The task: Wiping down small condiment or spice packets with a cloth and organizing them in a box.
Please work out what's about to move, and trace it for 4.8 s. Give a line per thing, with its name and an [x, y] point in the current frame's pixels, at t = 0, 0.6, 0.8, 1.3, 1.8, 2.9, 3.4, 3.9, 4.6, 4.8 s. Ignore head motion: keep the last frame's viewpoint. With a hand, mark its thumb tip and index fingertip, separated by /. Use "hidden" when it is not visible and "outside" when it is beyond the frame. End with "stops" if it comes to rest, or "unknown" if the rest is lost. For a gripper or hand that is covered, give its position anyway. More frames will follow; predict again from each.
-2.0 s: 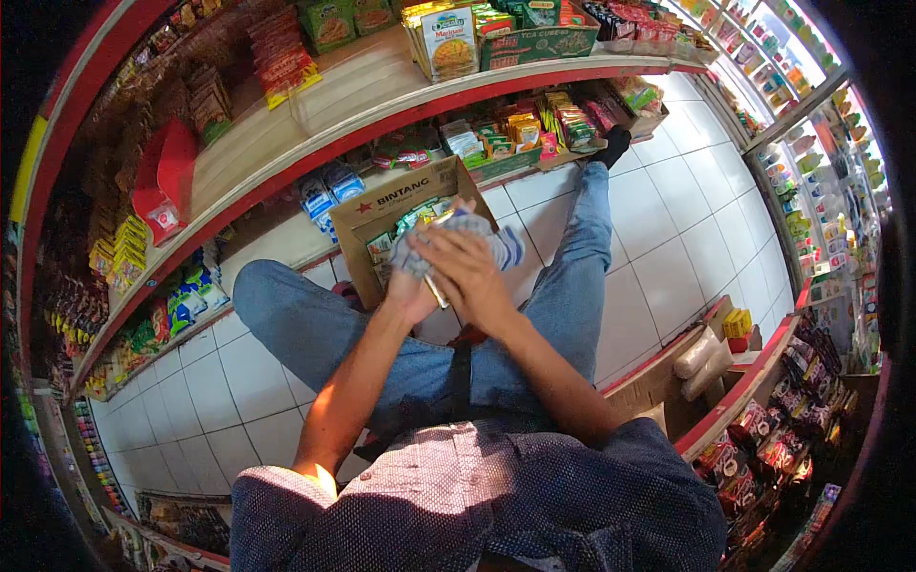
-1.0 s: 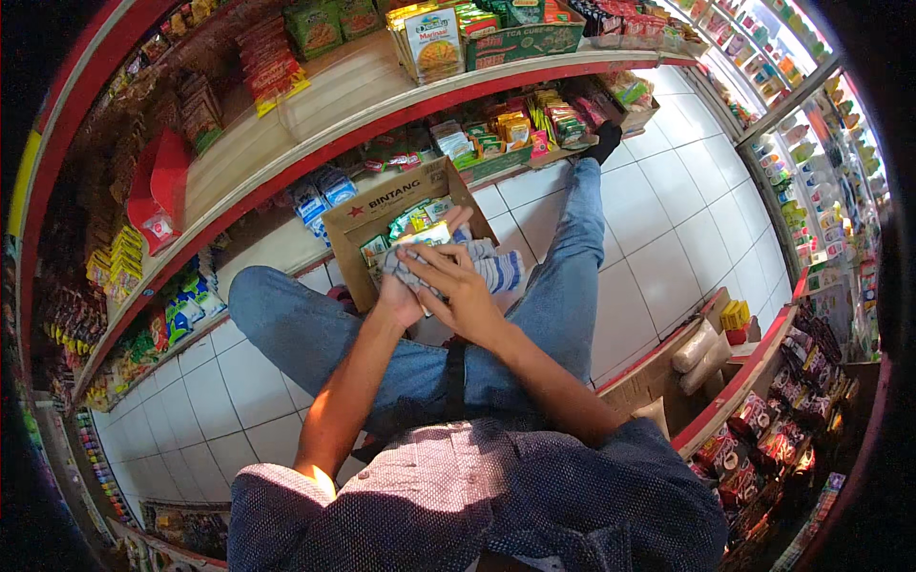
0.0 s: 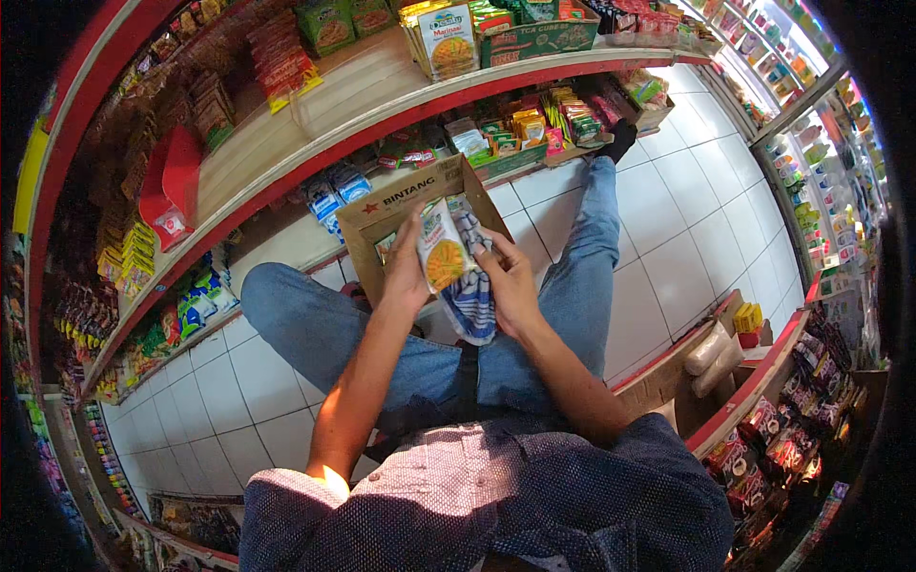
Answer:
blue and white striped cloth: [471, 286] [481, 282] [432, 264] [420, 284] [448, 263] [487, 274] [466, 247] [529, 286] stops
white Marinasi seasoning packet: [442, 246] [421, 235] [415, 233] [427, 235] [463, 224] [467, 240] [449, 206] [447, 20] [446, 24] [441, 28]
left hand: [407, 213]/[427, 206] [383, 208]/[428, 186] [371, 207]/[418, 180] [393, 211]/[430, 184] [435, 232]/[459, 214] [458, 229]/[456, 207] [438, 189]/[456, 184] [440, 7]/outside [437, 8]/outside [430, 8]/outside
right hand: [472, 250]/[467, 235] [436, 303]/[411, 276] [450, 291]/[428, 260] [438, 295]/[414, 267] [455, 262]/[440, 228] [494, 240]/[497, 218] [487, 266]/[473, 233] [542, 260]/[538, 250] stops

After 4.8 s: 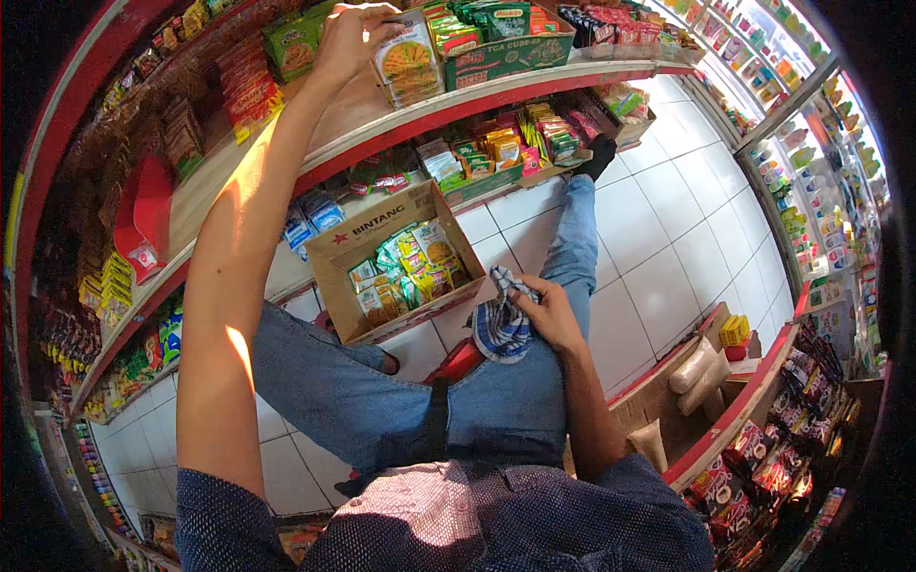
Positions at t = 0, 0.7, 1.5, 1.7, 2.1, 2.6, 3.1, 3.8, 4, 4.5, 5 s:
blue and white striped cloth: [502, 320] [519, 306] [514, 287] [517, 288] [497, 306] [464, 305] [457, 243] [405, 222] [445, 257] [457, 286] [438, 284]
white Marinasi seasoning packet: [378, 302] [378, 302] [379, 308] [382, 307] [427, 271] [415, 240] [396, 222] [406, 275] [389, 236] [407, 248] [369, 251]
left hand: [393, 29]/[388, 11] [401, 62]/[395, 34] [373, 306]/[376, 302] [387, 292]/[390, 287] [422, 263]/[424, 255] [411, 231]/[436, 206] [372, 223]/[413, 210] [392, 231]/[426, 219] [365, 227]/[405, 213] [396, 221]/[406, 212] [353, 222]/[395, 192]
right hand: [511, 293]/[506, 282] [528, 270]/[519, 265] [529, 248]/[518, 247] [528, 247]/[519, 249] [486, 281]/[477, 242] [472, 261]/[457, 260] [407, 271]/[395, 225] [419, 253]/[405, 211] [405, 293]/[381, 257] [467, 250]/[466, 224] [409, 310]/[377, 282]

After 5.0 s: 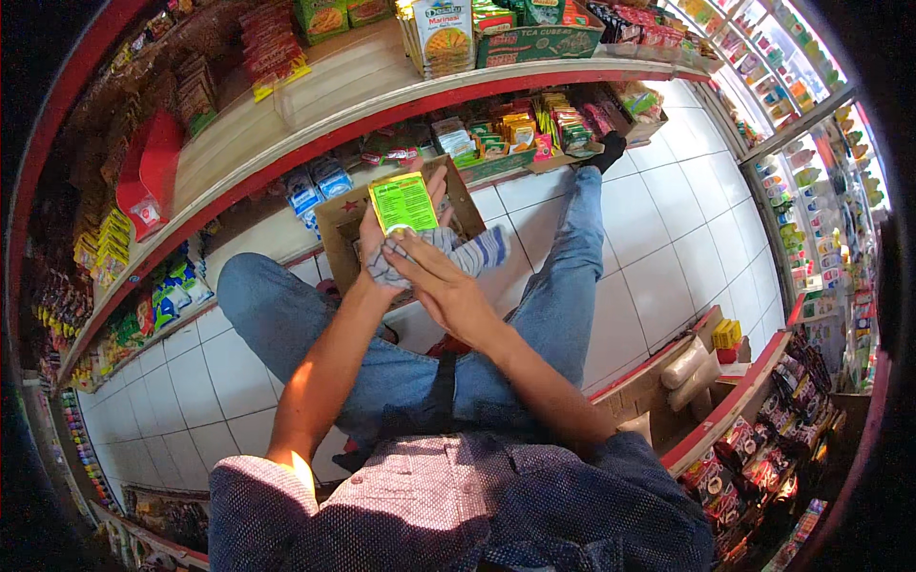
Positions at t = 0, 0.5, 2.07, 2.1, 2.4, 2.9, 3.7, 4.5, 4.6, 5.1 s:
blue and white striped cloth: [461, 253] [422, 226] [464, 295] [464, 296] [463, 295] [464, 300] [543, 267] [539, 266] [533, 258] [493, 247]
white Marinasi seasoning packet: [404, 209] [418, 254] [447, 17] [447, 18] [453, 19] [456, 32] hidden hidden [451, 32] [451, 32]
white Marinasi seasoning packet: hidden hidden [402, 264] [402, 264] [402, 264] [402, 264] [392, 276] [398, 265] [388, 268] [473, 192]
left hand: [381, 183]/[425, 159] [412, 194]/[450, 175] [412, 4]/[401, 4] [413, 5]/[401, 4] [417, 8]/[406, 8] [428, 22]/[412, 21] [391, 287]/[394, 270] [393, 263]/[391, 261] [382, 247]/[379, 245] [449, 217]/[445, 216]
right hand: [427, 277]/[401, 244] [430, 245]/[408, 205] [463, 280]/[448, 257] [462, 283]/[446, 260] [464, 285]/[447, 263] [464, 288]/[447, 266] [565, 231]/[555, 227] [558, 233]/[549, 223] [553, 226]/[543, 215] [509, 211]/[494, 211]

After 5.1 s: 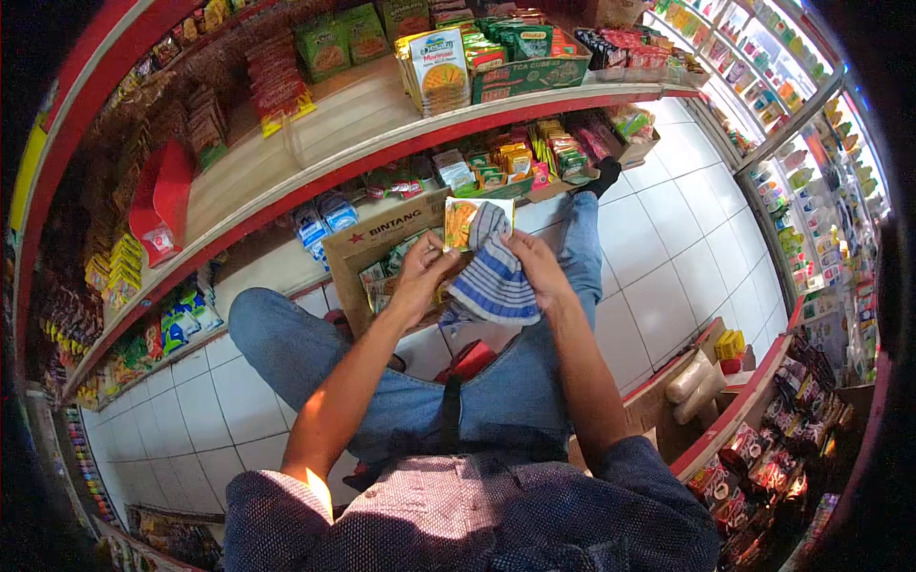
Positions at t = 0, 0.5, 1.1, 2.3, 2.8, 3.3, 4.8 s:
blue and white striped cloth: [491, 275] [506, 250] [426, 238] [452, 224] [481, 276] [430, 257] [495, 252]
white Marinasi seasoning packet: [469, 225] [451, 241] [445, 233] [431, 268] [413, 249] [407, 241] [421, 226]
left hand: [448, 248]/[445, 247] [450, 237]/[463, 229] [424, 226]/[455, 214] [396, 229]/[440, 223] [389, 219]/[436, 207] [360, 211]/[422, 194] [404, 211]/[415, 205]
right hand: [505, 239]/[491, 241] [509, 220]/[508, 197] [447, 264]/[424, 227] [459, 249]/[442, 213] [424, 281]/[402, 250] [443, 286]/[419, 254] [501, 227]/[507, 207]

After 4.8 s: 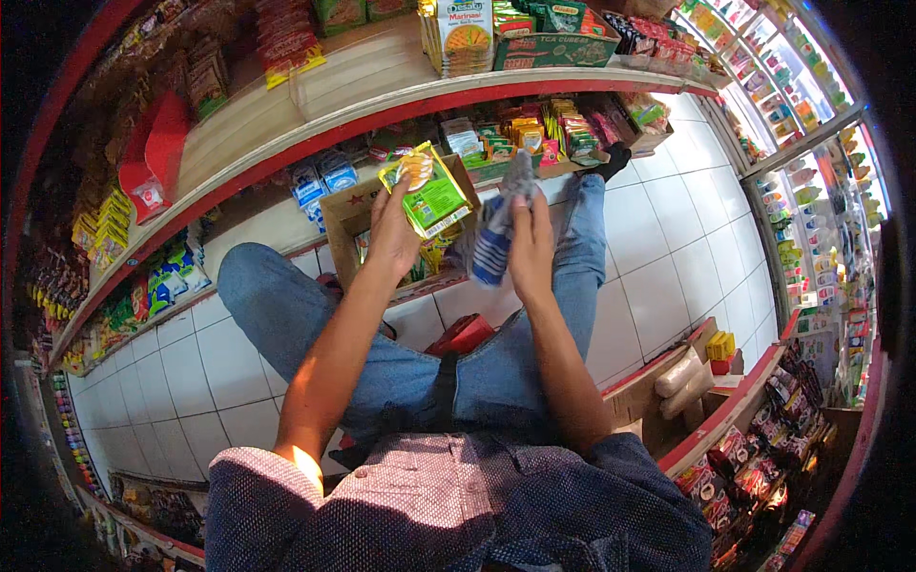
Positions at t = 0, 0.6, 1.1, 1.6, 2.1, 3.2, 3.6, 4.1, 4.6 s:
blue and white striped cloth: [499, 225] [448, 193] [474, 233] [444, 235] [451, 196] [504, 278] [548, 387] [567, 389] [564, 312]
white Marinasi seasoning packet: [426, 190] [430, 226] [426, 196] [424, 202] [434, 221] [446, 79] [438, 11] [470, 24] hidden
left hand: [406, 175]/[417, 169] [403, 179]/[446, 172] [392, 180]/[442, 171] [392, 169]/[437, 165] [396, 175]/[448, 178] [428, 87]/[421, 78] [424, 13]/[402, 17] [448, 20]/[424, 13] [461, 35]/[443, 12]
right hand: [509, 198]/[515, 179] [456, 221]/[450, 180] [422, 251]/[406, 210] [459, 263]/[438, 221] [459, 227]/[447, 187] [501, 232]/[498, 232] [709, 520]/[673, 537] [726, 535]/[722, 565] [673, 336]/[604, 294]

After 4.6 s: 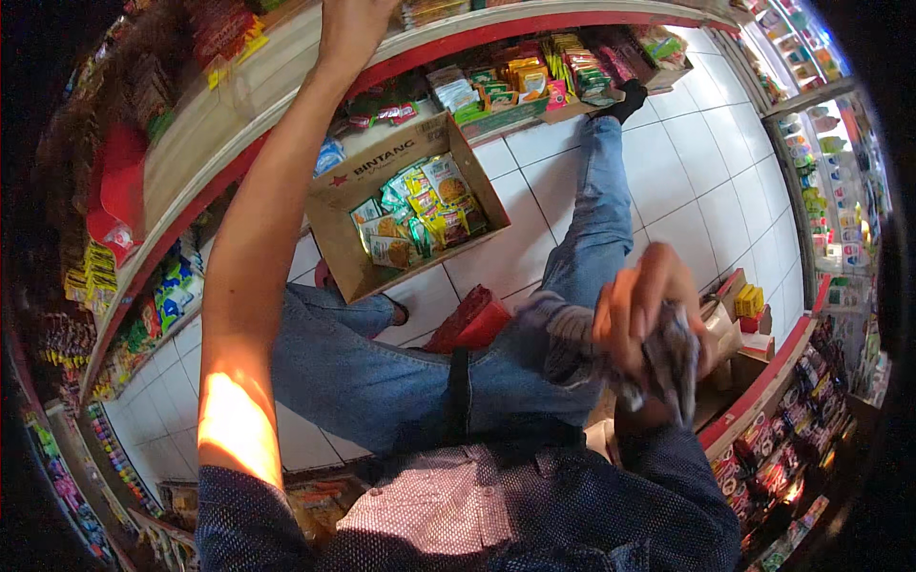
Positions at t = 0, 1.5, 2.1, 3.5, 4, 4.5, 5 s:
blue and white striped cloth: [587, 343] [545, 259] [525, 221] [502, 189] [370, 142] [388, 113] [365, 155]
white Marinasi seasoning packet: [391, 252] [391, 252] [384, 257] [309, 120] [302, 95] [342, 168] [311, 112]
left hand: outside [444, 159]/[435, 137] [381, 254]/[385, 240] [314, 99]/[387, 84] [327, 115]/[396, 83] [364, 127]/[419, 118] [326, 121]/[390, 93]
right hand: [714, 373]/[638, 328] [578, 200]/[564, 193] [544, 194]/[543, 180] [524, 157]/[527, 135] [380, 208]/[349, 157] [396, 164]/[368, 118] [350, 206]/[321, 153]

